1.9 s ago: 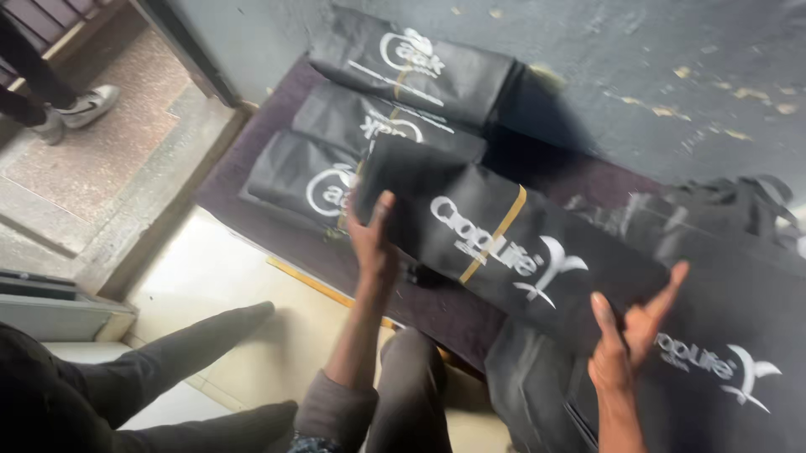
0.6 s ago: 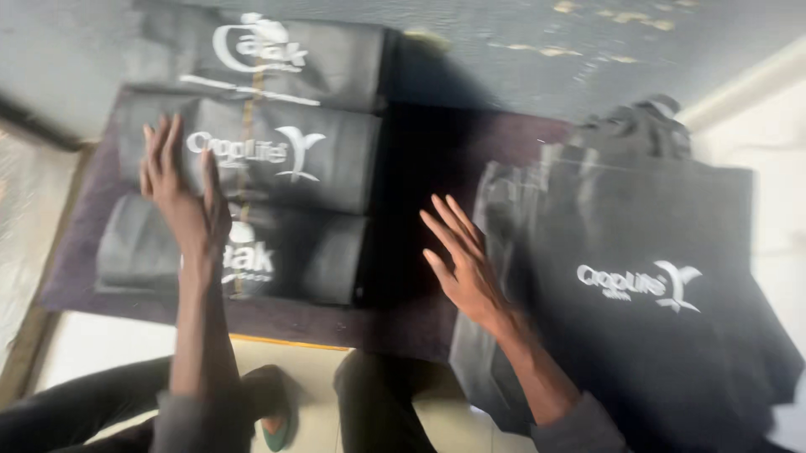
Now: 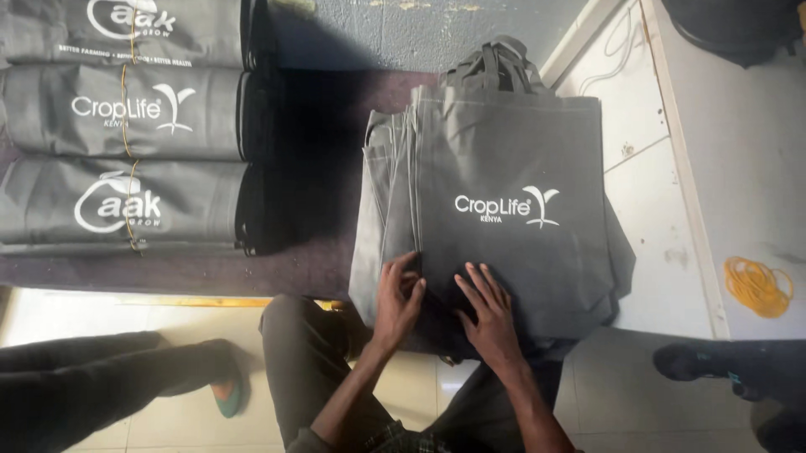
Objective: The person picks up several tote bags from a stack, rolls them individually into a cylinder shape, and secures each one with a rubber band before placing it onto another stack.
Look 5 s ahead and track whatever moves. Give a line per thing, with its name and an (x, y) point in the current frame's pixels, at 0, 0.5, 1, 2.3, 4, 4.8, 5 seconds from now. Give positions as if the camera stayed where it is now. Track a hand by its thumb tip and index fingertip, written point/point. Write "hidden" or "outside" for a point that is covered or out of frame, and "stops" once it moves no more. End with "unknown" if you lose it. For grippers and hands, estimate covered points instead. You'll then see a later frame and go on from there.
bunch of grey tote bags, aak and CropLife logos: (510, 211) (555, 204) (509, 216) (520, 223) hidden (499, 223) (494, 227)
left hand: (422, 281)/(414, 253) (436, 288)/(421, 263) (397, 275)/(389, 269) (404, 301)/(394, 282) (426, 296)/(412, 290) (416, 289)/(408, 290) (402, 297)/(386, 270)
right hand: (457, 310)/(454, 277) (640, 256)/(628, 256) (477, 297)/(466, 289) (572, 252)/(568, 246) unknown

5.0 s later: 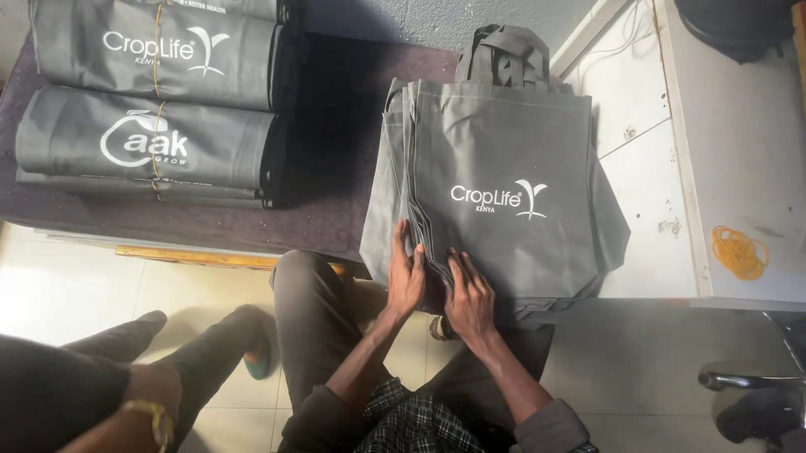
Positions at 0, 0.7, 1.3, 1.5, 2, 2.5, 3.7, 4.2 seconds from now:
bunch of grey tote bags, aak and CropLife logos: (501, 199) (700, 37) (504, 191) (497, 200) (509, 196) (493, 200) (491, 203) (474, 200)
left hand: (420, 246)/(405, 221) (438, 243)/(419, 237) (420, 246)/(413, 252) (414, 246)/(412, 249) (438, 252)/(439, 229) (415, 252)/(419, 239) (430, 144)/(420, 136) (409, 148)/(398, 131)
right hand: (448, 281)/(448, 257) (776, 35)/(759, 4) (472, 269)/(463, 248) (449, 279)/(445, 264) (486, 257)/(488, 262) (472, 284)/(465, 256) (467, 302)/(449, 268) (552, 149)/(576, 134)

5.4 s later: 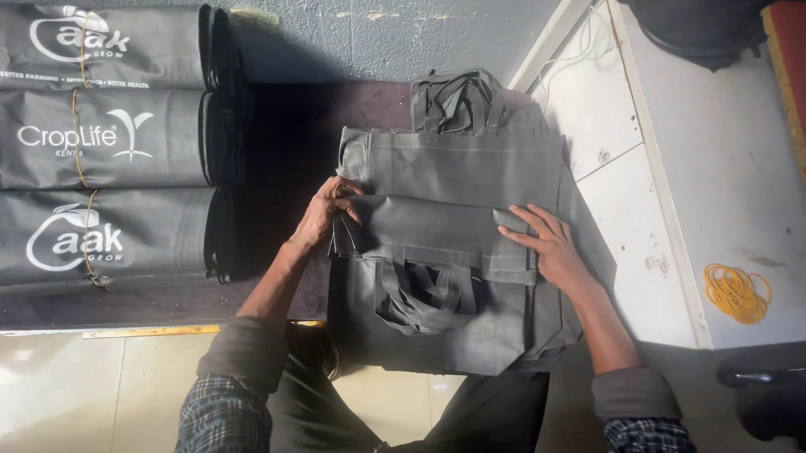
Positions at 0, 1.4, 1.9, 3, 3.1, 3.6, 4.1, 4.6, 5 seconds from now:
bunch of grey tote bags, aak and CropLife logos: (435, 252) (430, 252) (433, 252) (438, 233) (436, 245) (433, 279) (434, 284) (433, 278) (417, 294)
left hand: (358, 214)/(366, 196) (422, 304)/(433, 293) (422, 309)/(429, 302) (413, 273)/(425, 250) (419, 266)/(421, 251) (375, 279)/(365, 269) (365, 321)/(333, 301) (362, 288)/(352, 285) (343, 276)/(331, 293)
right hand: (540, 246)/(501, 229) (458, 271)/(431, 230) (448, 266)/(437, 245) (452, 227)/(441, 209) (447, 243)/(426, 234) (437, 311)/(440, 313) (434, 324)/(435, 307) (433, 283)/(434, 243) (419, 300)/(435, 247)

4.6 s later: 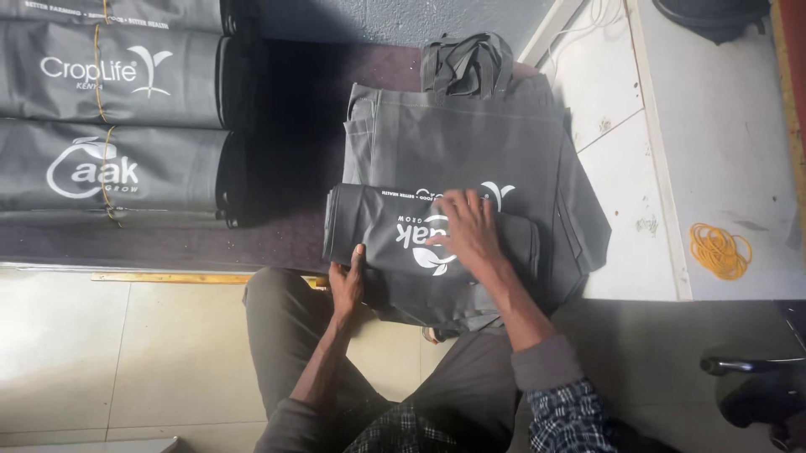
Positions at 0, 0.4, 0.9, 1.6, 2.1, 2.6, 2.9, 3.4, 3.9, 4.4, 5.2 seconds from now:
bunch of grey tote bags, aak and CropLife logos: (431, 239) (414, 253) (426, 255) (467, 284) (488, 299) (489, 303) (484, 299) (472, 301) (397, 287) (378, 285) (379, 289)
yellow rubber band: hidden hidden hidden hidden hidden hidden hidden (753, 254) (479, 212) (452, 222) (450, 244)
left hand: (361, 246)/(352, 245) (344, 232)/(331, 250) (415, 230)/(396, 231) (465, 261)/(453, 273) (493, 240)/(464, 241) (493, 242)/(470, 249) (497, 240)/(472, 249) (496, 254)/(476, 272) (434, 264)/(422, 265) (424, 261)/(425, 240) (433, 266)/(438, 238)
right hand: (430, 241)/(434, 203) (416, 255)/(434, 209) (440, 283)/(464, 254) (481, 266)/(491, 262) (537, 259)/(537, 251) (733, 249)/(742, 241) (742, 251)/(747, 247) (743, 248)/(746, 251) (483, 203)/(480, 205) (455, 208)/(454, 208) (457, 226)/(453, 226)

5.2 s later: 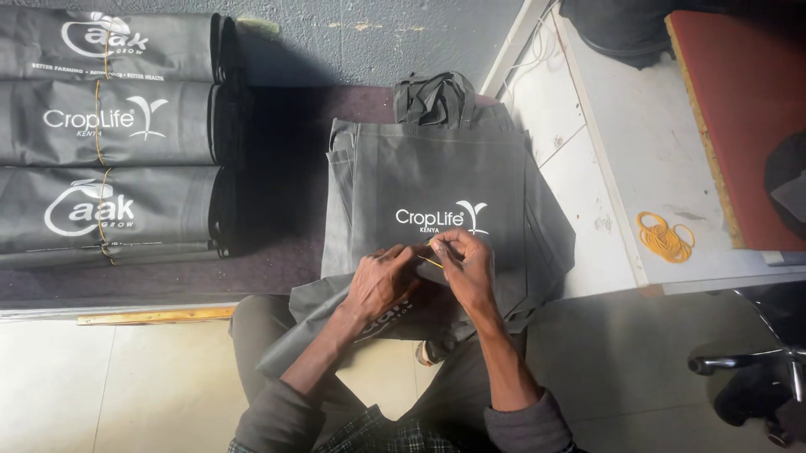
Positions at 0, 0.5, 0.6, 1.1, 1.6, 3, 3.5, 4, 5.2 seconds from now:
bunch of grey tote bags, aak and CropLife logos: (368, 306) (361, 301) (360, 299) (357, 310) (363, 324) (381, 329) (373, 320) (372, 323) (358, 296)
yellow rubber band: (429, 258) (424, 269) (416, 261) (419, 254) (432, 282) (413, 288) (401, 271) (408, 274) (402, 269)
left hand: (416, 281)/(419, 254) (403, 264)/(387, 234) (403, 266)/(392, 229) (422, 276)/(411, 251) (420, 287)/(422, 271) (402, 289)/(418, 277) (379, 270)/(392, 261) (384, 273)/(394, 266) (377, 239)/(384, 241)
right hand: (434, 240)/(431, 241) (431, 256)/(430, 248) (427, 252)/(426, 243) (427, 259)/(430, 244) (443, 252)/(443, 243) (439, 288)/(438, 276) (457, 284)/(440, 273) (459, 295)/(449, 281) (412, 320)/(425, 322)

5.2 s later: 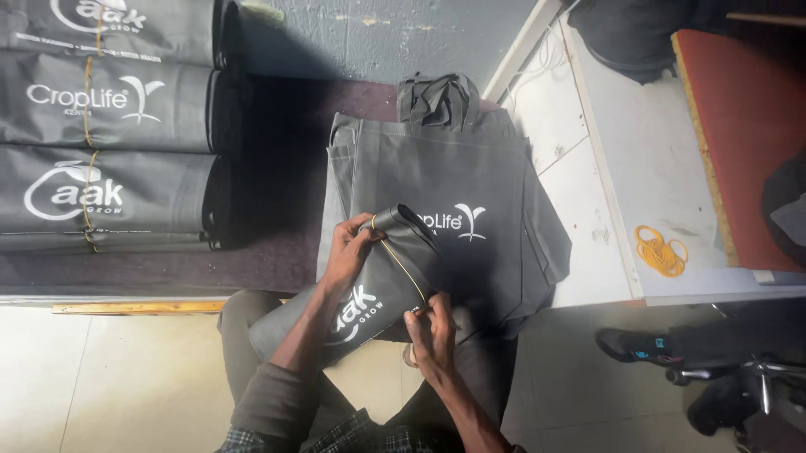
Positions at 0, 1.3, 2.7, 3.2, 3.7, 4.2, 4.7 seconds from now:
bunch of grey tote bags, aak and CropLife logos: (355, 289) (346, 278) (358, 310) (395, 308) (379, 299) (371, 287) (377, 279)
yellow rubber band: (401, 264) (381, 244) (393, 256) (432, 254) (417, 242) (371, 276) (377, 267)
left hand: (377, 233)/(384, 235) (360, 217)/(360, 214) (355, 287)/(360, 250) (393, 295)/(392, 263) (379, 276)/(373, 259) (365, 266)/(352, 261) (369, 242)/(345, 238)
right hand: (410, 316)/(422, 318) (374, 309)/(396, 298) (423, 280)/(416, 270) (428, 278)/(423, 274) (435, 303)/(431, 306) (405, 318)/(416, 342) (418, 317)/(414, 308)

